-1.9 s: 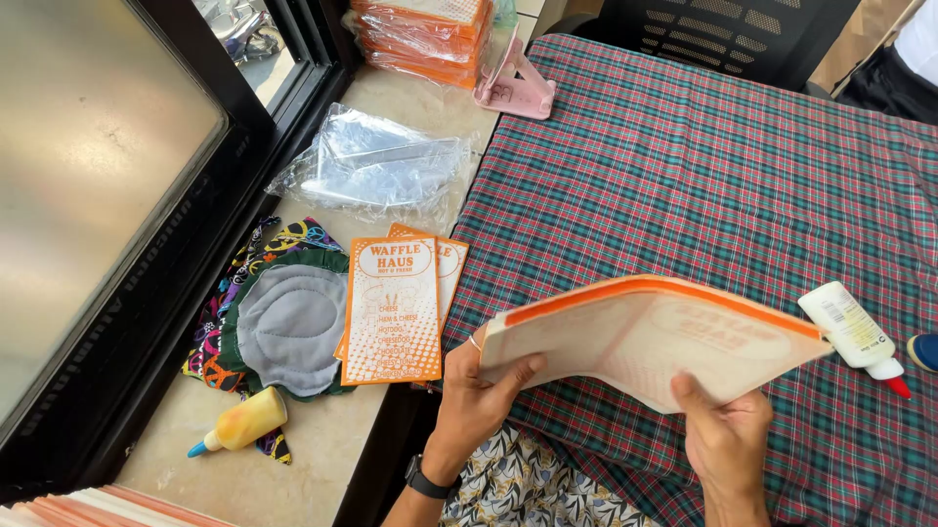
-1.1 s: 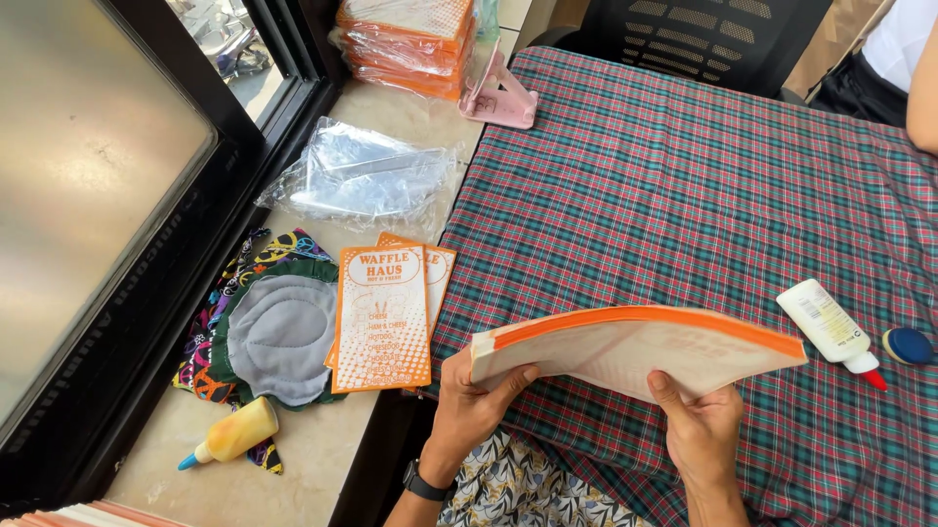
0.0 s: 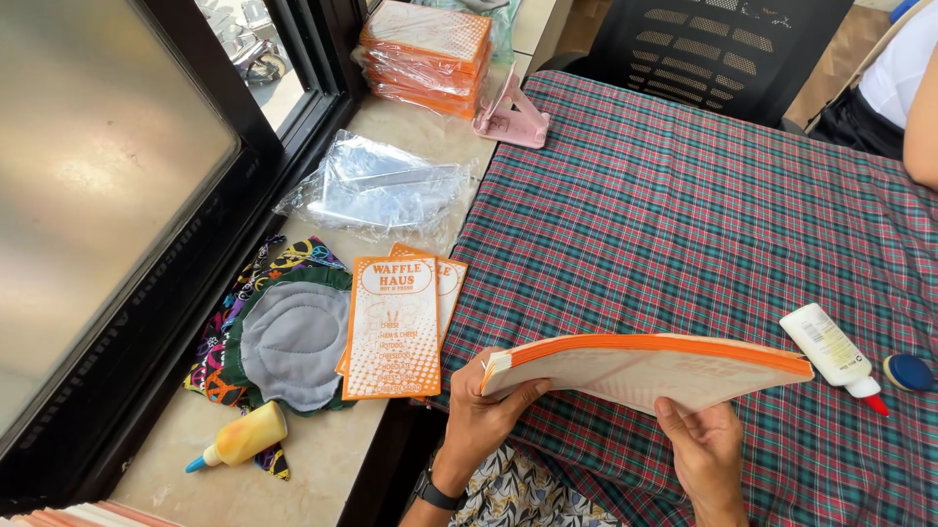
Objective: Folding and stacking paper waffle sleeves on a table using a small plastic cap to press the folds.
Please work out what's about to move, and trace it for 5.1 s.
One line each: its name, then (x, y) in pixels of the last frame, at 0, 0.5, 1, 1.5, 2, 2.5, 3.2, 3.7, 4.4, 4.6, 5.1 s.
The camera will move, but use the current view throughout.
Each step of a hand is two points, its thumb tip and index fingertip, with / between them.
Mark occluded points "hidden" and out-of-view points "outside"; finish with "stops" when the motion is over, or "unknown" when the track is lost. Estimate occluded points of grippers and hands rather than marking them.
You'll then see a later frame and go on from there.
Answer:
stack of printed paper sheets: (645, 367) (597, 351) (592, 366) (612, 351) (671, 397) (659, 377) (602, 376) (599, 375) (602, 369) stops
left hand: (546, 381)/(538, 362) (537, 365)/(519, 369) (544, 361)/(492, 366) (502, 376)/(492, 310) (562, 396)/(554, 366) (551, 373)/(522, 387) (533, 384)/(505, 374) (500, 434)/(527, 372) (513, 422)/(515, 379) (519, 426)/(514, 391) (525, 420)/(516, 396)
right hand: (663, 407)/(680, 363) (654, 409)/(663, 379) (654, 418)/(658, 395) (666, 413)/(682, 386) (669, 436)/(686, 414) (668, 441)/(686, 415) (657, 439)/(664, 408) (659, 439)/(665, 408) (663, 435)/(673, 403) (661, 435)/(668, 407) (661, 435)/(711, 382)

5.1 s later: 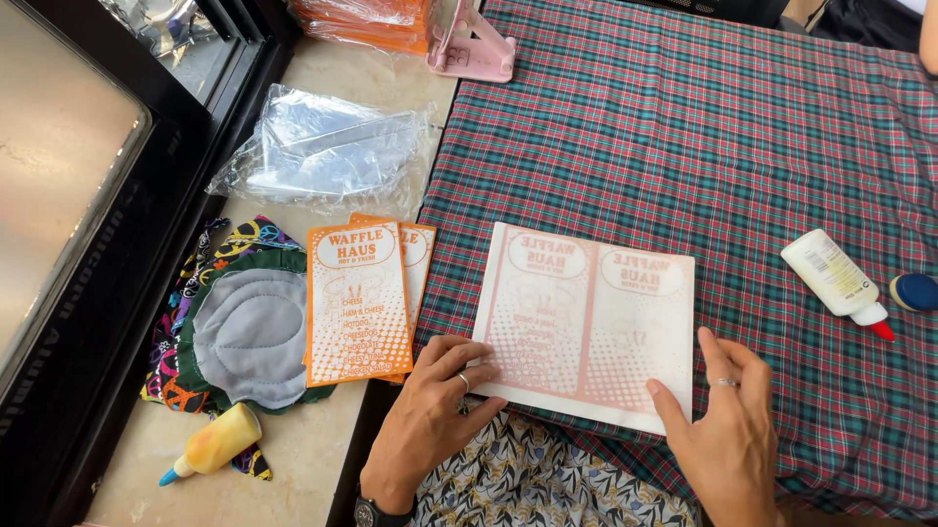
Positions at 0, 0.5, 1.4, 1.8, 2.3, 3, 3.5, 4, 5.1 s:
left hand: (510, 396)/(498, 373) (513, 401)/(500, 375) (511, 401)/(497, 376) (510, 399)/(496, 377) (509, 401)/(496, 384) (517, 401)/(496, 378) (536, 409)/(519, 397) (533, 404)/(520, 393) (494, 395)/(482, 387)
right hand: (656, 392)/(708, 332) (603, 422)/(603, 412) (594, 423)/(604, 408) (587, 417)/(592, 407) (588, 420)/(591, 404) (592, 412)/(592, 398) (593, 412)/(591, 399) (594, 408)/(593, 399) (582, 407)/(584, 397)

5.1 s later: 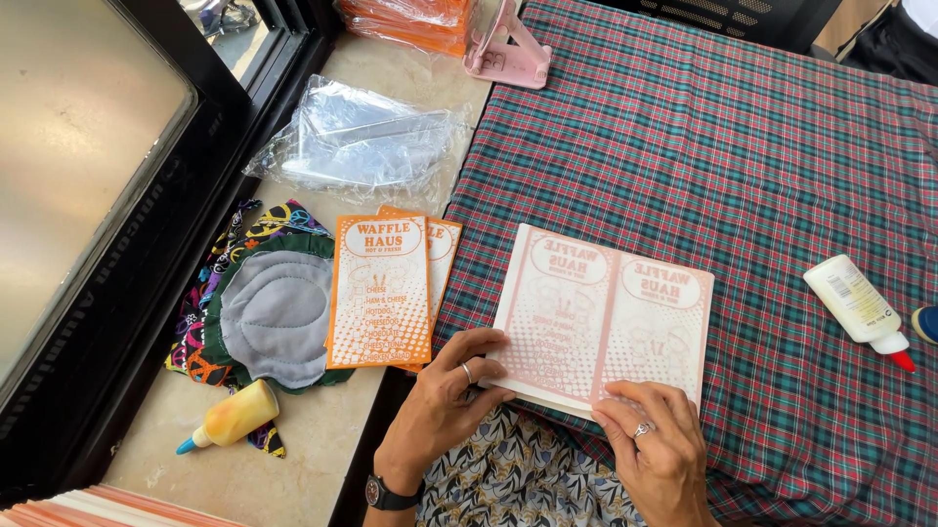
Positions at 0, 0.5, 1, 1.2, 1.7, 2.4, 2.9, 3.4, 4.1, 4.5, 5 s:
left hand: (510, 390)/(500, 381) (507, 381)/(503, 380) (513, 368)/(504, 365) (513, 366)/(498, 372) (511, 368)/(493, 368) (503, 364)/(527, 387) (510, 380)/(534, 387) (557, 378)/(530, 394) (576, 392)/(528, 393) (572, 394)/(529, 393) (566, 391)/(524, 396)
right hand: (596, 409)/(598, 400) (593, 413)/(599, 400) (596, 398)/(606, 390) (596, 398)/(606, 392) (596, 398)/(604, 395) (595, 398)/(602, 394) (596, 397)/(602, 394) (595, 401)/(610, 397) (612, 405)/(620, 404) (642, 419)/(649, 418) (634, 416)/(647, 415)

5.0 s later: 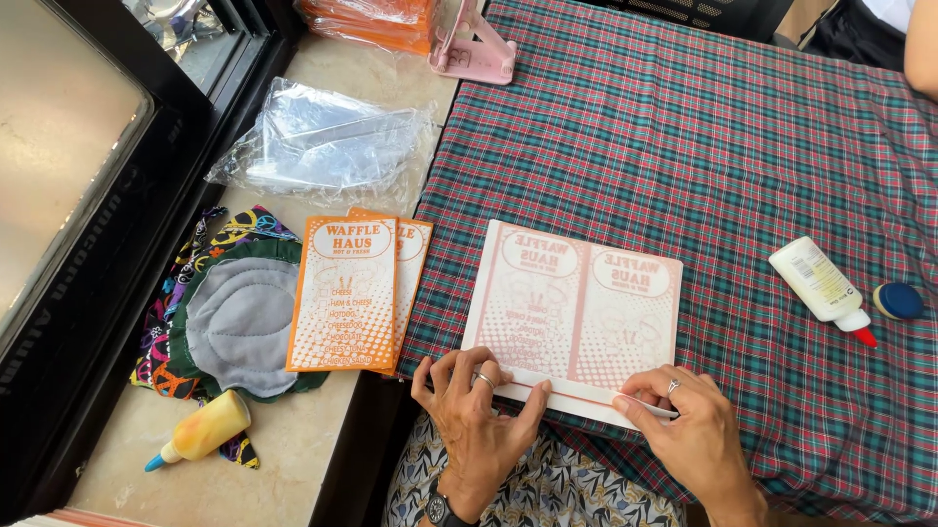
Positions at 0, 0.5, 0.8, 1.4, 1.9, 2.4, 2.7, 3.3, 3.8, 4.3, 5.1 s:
small blue plastic cap: (898, 300) (898, 300) (898, 300) (898, 300) (898, 300) (898, 300) (899, 300) (603, 384) (635, 407) (644, 412) (515, 380)
left hand: (545, 381)/(503, 389) (526, 372)/(501, 386) (490, 358)/(490, 365) (468, 389)/(503, 366) (538, 382)/(506, 370) (531, 377)/(505, 374) (532, 375)/(505, 371) (531, 374)/(502, 375) (531, 375)/(504, 374) (530, 373)/(501, 371) (481, 360)/(473, 335)
right hand: (615, 403)/(627, 401) (632, 407)/(635, 401) (643, 406)/(648, 396) (656, 408)/(652, 389) (657, 408)/(654, 395) (751, 385)/(753, 363) (878, 302)/(899, 292) (614, 400)/(613, 370) (626, 418)/(632, 388) (636, 418)/(645, 391) (522, 401)/(530, 356)

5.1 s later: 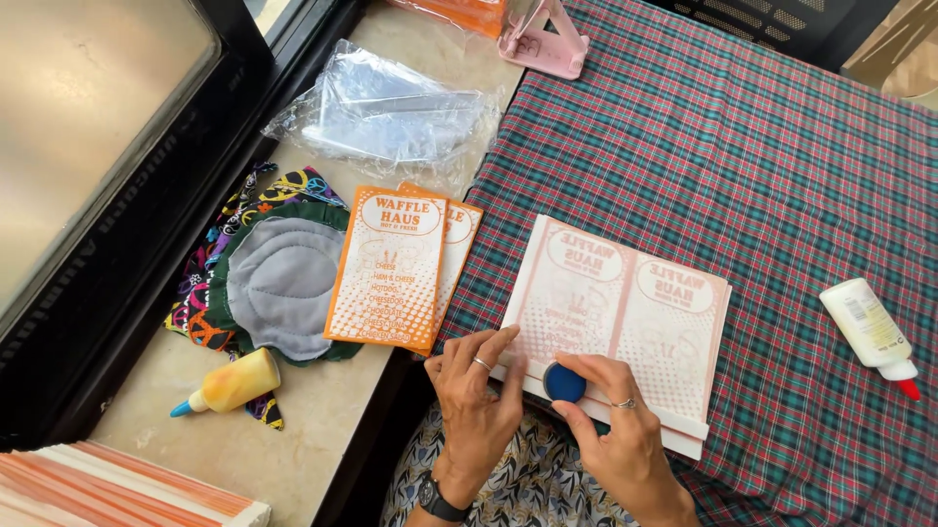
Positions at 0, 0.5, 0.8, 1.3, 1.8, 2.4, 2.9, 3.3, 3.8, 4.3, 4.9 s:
printed waffle sleeve sheet: (617, 325) (625, 328) (622, 329) (620, 328) (624, 327) (630, 335) (627, 328) (628, 329) (627, 330) (621, 328) (607, 300)
small blue plastic cap: (564, 382) (563, 392) (548, 383) (557, 378) hidden hidden (487, 336) (467, 287) (471, 305) stops
left hand: (522, 357)/(519, 330) (528, 356)/(531, 332) (532, 366)/(535, 350) (574, 394)/(559, 387) (565, 389)/(559, 379) (562, 381)/(554, 374) (495, 340)/(512, 333) (500, 338)/(515, 331) (534, 372)/(515, 382) (561, 397)/(556, 325) (593, 377)/(591, 378)
right hand: (558, 404)/(575, 359) (559, 406)/(565, 369) (548, 401)/(563, 361) (585, 415)/(589, 393) (594, 408)/(593, 392) (595, 412)/(593, 396) (584, 418)/(590, 392) (583, 421)/(589, 393) (584, 413)/(589, 393) (632, 375)/(626, 372) (666, 411)/(663, 400)

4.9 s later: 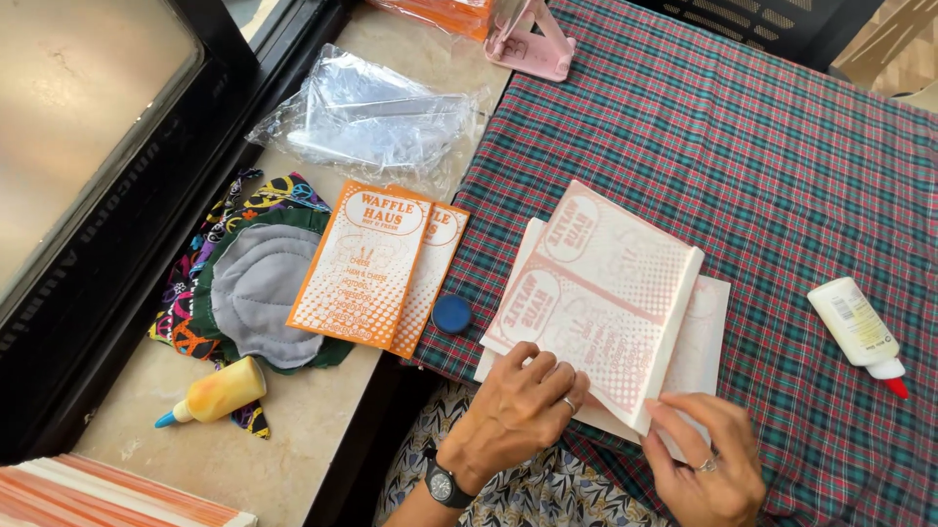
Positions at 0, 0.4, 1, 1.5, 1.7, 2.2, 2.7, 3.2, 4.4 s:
left hand: (579, 380)/(578, 381) (577, 402)/(581, 402) (593, 410)/(587, 418) (607, 409)/(602, 420) (609, 406)/(600, 418) (619, 407)/(599, 402) (616, 404)/(600, 400) (619, 397)/(600, 397) (595, 414)/(582, 386)
right hand: (653, 413)/(650, 402) (646, 427)/(644, 417) (642, 427)/(648, 412) (642, 427)/(641, 422) (646, 432)/(650, 414) (652, 422)/(656, 417) (651, 419)/(655, 422) (651, 415)/(658, 421) (637, 449)/(630, 422)

